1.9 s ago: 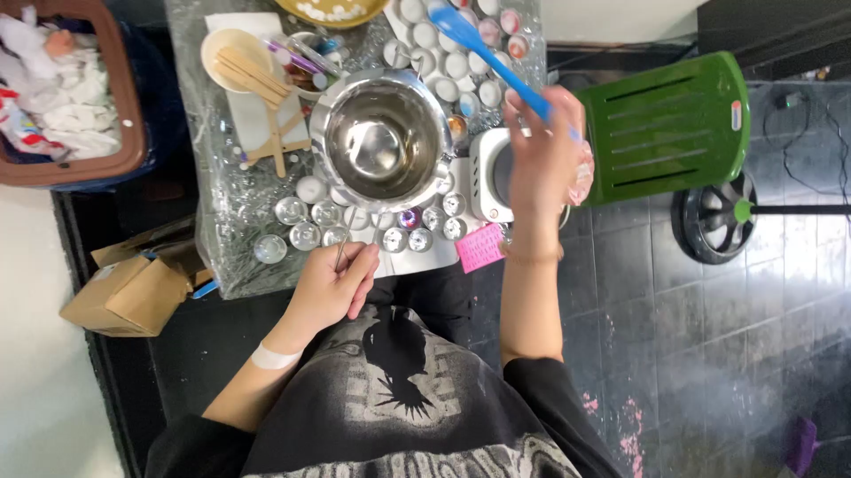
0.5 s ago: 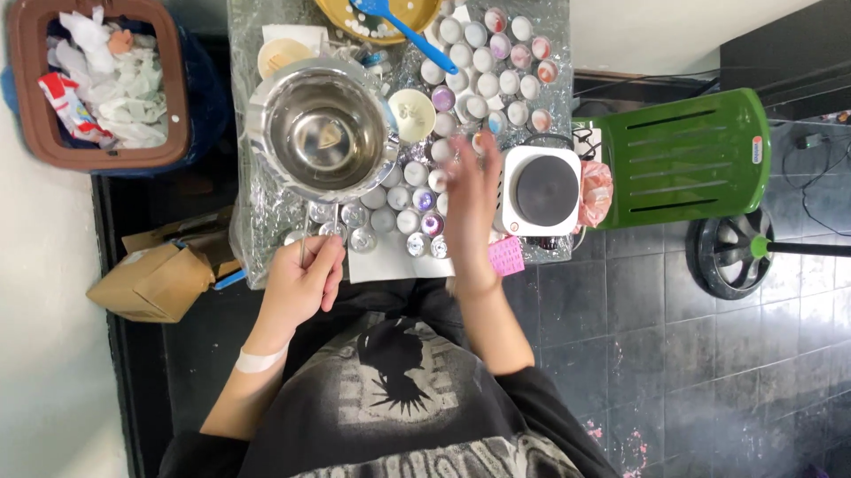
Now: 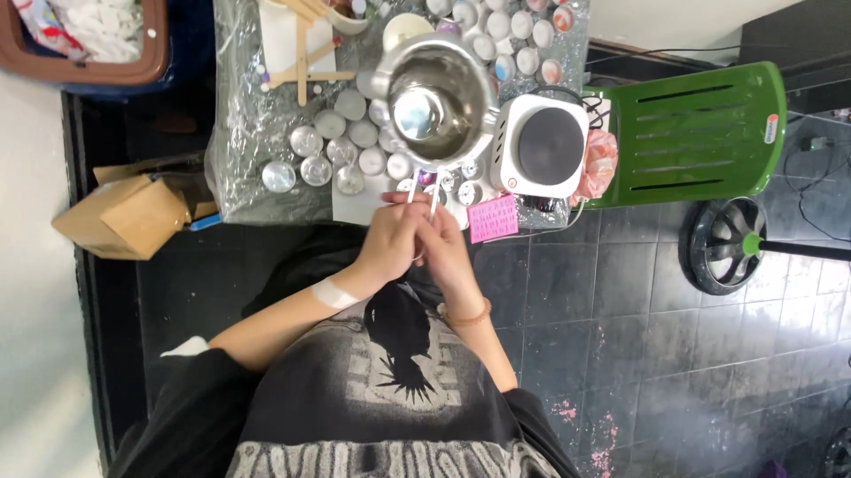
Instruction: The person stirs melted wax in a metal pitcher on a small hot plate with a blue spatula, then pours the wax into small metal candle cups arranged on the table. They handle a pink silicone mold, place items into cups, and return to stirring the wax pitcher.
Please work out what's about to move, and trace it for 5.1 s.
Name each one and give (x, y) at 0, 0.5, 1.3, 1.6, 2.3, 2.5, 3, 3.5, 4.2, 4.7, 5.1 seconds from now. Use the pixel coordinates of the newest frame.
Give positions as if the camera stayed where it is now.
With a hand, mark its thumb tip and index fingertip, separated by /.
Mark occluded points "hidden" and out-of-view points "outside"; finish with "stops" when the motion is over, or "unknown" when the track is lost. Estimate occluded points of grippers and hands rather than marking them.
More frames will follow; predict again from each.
steel melting pitcher: (433, 104) (498, 124) (453, 141) (435, 145) (423, 144) (417, 146) stops
left hand: (416, 203)/(432, 232) (481, 238)/(462, 245) (352, 227)/(352, 204) (351, 229)/(352, 206) (348, 229)/(355, 212) stops
right hand: (415, 210)/(396, 200) (457, 218)/(451, 211) (447, 238)/(445, 237) (435, 240)/(435, 242) (436, 239)/(441, 237) (435, 240)/(440, 237) (437, 237)/(444, 233) stops

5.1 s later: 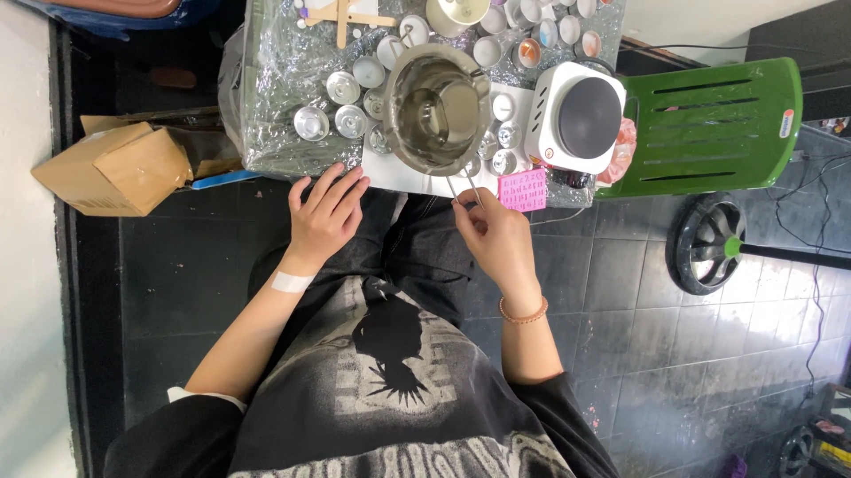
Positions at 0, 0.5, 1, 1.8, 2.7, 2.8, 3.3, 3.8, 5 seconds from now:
steel melting pitcher: (437, 109) (443, 78) (429, 72) (429, 70) (515, 129) (514, 135) (502, 138) (494, 141) (505, 134)
right hand: (456, 207)/(463, 204) (459, 183)/(465, 179) (446, 176)/(452, 169) (449, 175)/(456, 169) (519, 223)/(522, 222) (515, 227)/(520, 225) (508, 227)/(516, 226) (502, 230)/(510, 228) (511, 226)/(517, 221)

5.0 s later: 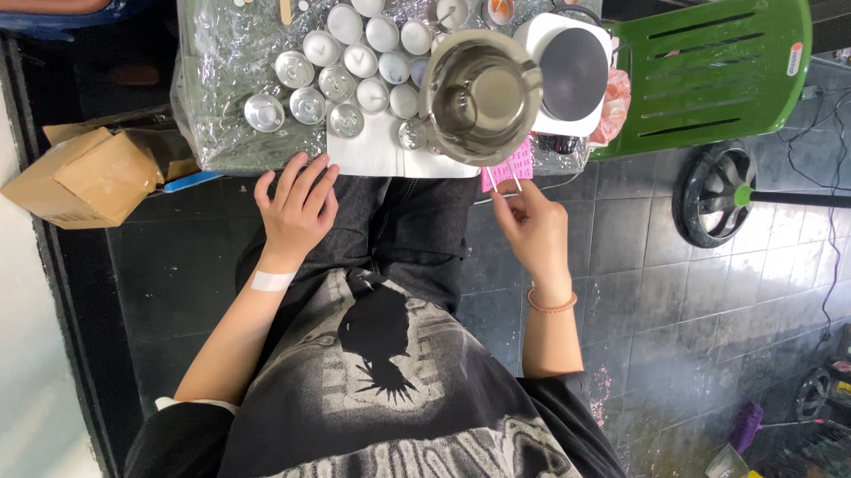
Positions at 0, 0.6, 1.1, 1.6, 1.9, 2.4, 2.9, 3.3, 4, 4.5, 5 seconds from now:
steel melting pitcher: (480, 98) (506, 116) (500, 117) (507, 117) (506, 119) (502, 122) (548, 110) (514, 110) (529, 111) (520, 114) (528, 106)
right hand: (495, 196)/(501, 191) (511, 209)/(519, 206) (508, 208)/(515, 203) (513, 211)/(522, 207) (511, 211)/(520, 207) (509, 213)/(518, 210) (539, 209)/(544, 207) (517, 203)/(525, 198) (530, 206)/(539, 203) (522, 205)/(532, 203) (527, 201)/(535, 196)

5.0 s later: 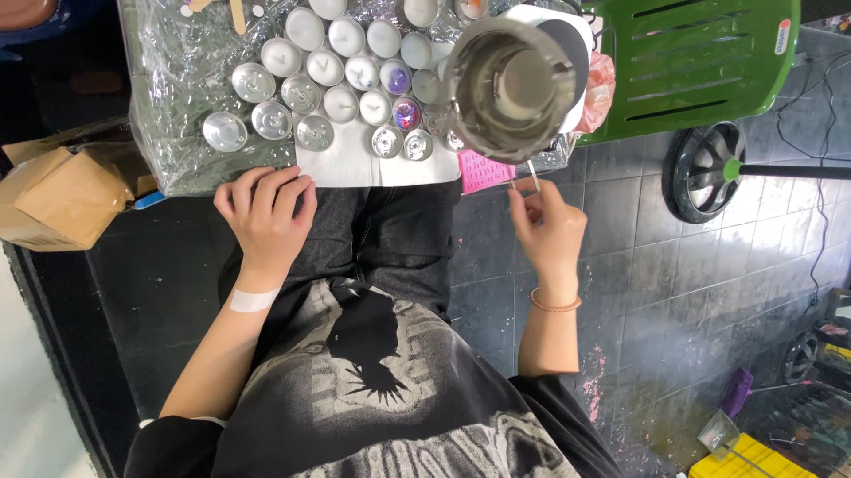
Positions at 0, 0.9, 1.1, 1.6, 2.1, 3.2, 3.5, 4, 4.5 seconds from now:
steel melting pitcher: (509, 90) (528, 76) (514, 79) (502, 81) (519, 86) (511, 86) (513, 84) (545, 77) (552, 80)
right hand: (513, 190)/(521, 185) (530, 177)/(539, 174) (523, 175)/(532, 172) (519, 176)/(529, 171) (530, 183)/(540, 182) (524, 180)/(534, 175) (523, 179)/(534, 174) (536, 184)/(542, 182) (543, 188)/(540, 186)

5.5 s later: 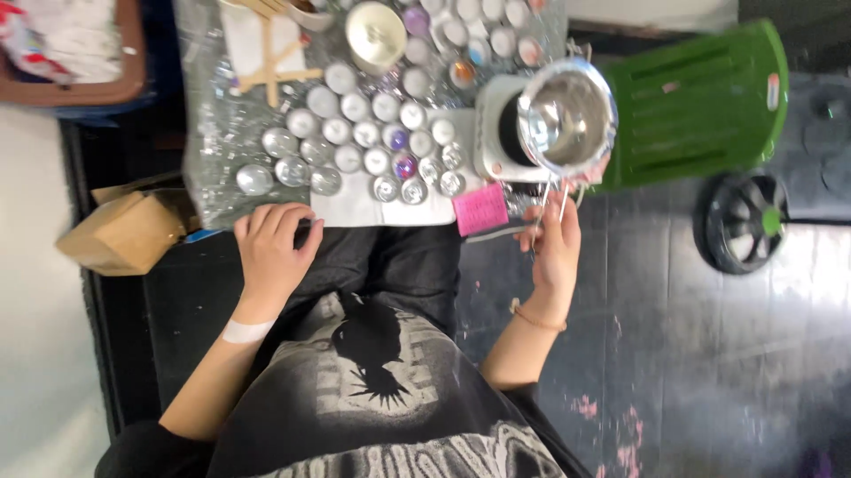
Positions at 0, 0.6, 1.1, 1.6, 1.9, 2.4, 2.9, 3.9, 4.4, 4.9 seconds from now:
steel melting pitcher: (566, 117) (553, 131) (553, 131) (553, 131) (553, 131) (561, 136) (555, 138) (552, 127) stops
blue spatula: hidden outside outside (593, 137) (633, 183) (618, 198) (583, 165) (561, 146) (625, 120) (588, 143)
left hand: (318, 220)/(308, 216) outside/(401, 18) outside (512, 241)/(500, 245) (516, 270)/(491, 281) (511, 232)/(518, 248) (486, 196)/(493, 236) (474, 174)/(470, 217) (481, 184)/(473, 224) (481, 184)/(469, 218)
right hand: (553, 208)/(545, 197) (564, 221)/(559, 207) (590, 241)/(609, 229) (563, 210)/(548, 187) (608, 253)/(618, 238) (629, 259)/(635, 248) (586, 220)/(598, 194) (590, 188)/(592, 156) (663, 157)/(639, 130) (625, 197)/(606, 158)

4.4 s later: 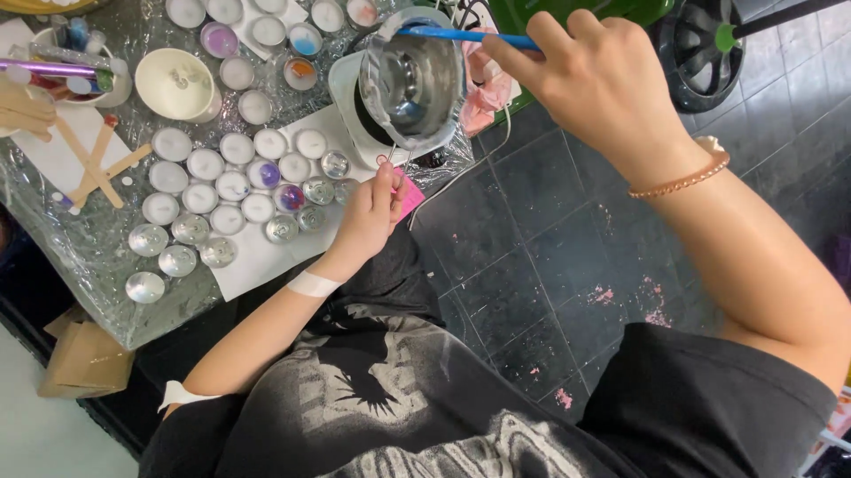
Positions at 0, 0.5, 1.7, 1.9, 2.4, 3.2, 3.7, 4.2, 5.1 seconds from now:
blue spatula: (476, 36) (465, 70) (464, 112) (460, 125) (452, 138) (434, 141) (444, 104) (459, 80) (449, 92)
left hand: (381, 163)/(398, 203) (380, 165)/(392, 199) (383, 169)/(393, 190) (383, 169)/(393, 185) (387, 169)/(392, 193) (390, 164)/(391, 199) stops
right hand: (539, 60)/(497, 41) (532, 112)/(490, 80) (517, 163)/(486, 120) (512, 173)/(485, 132) (488, 173)/(474, 147) (469, 167)/(452, 147) (486, 144)/(468, 117) (531, 130)/(491, 96) (498, 134)/(483, 115)

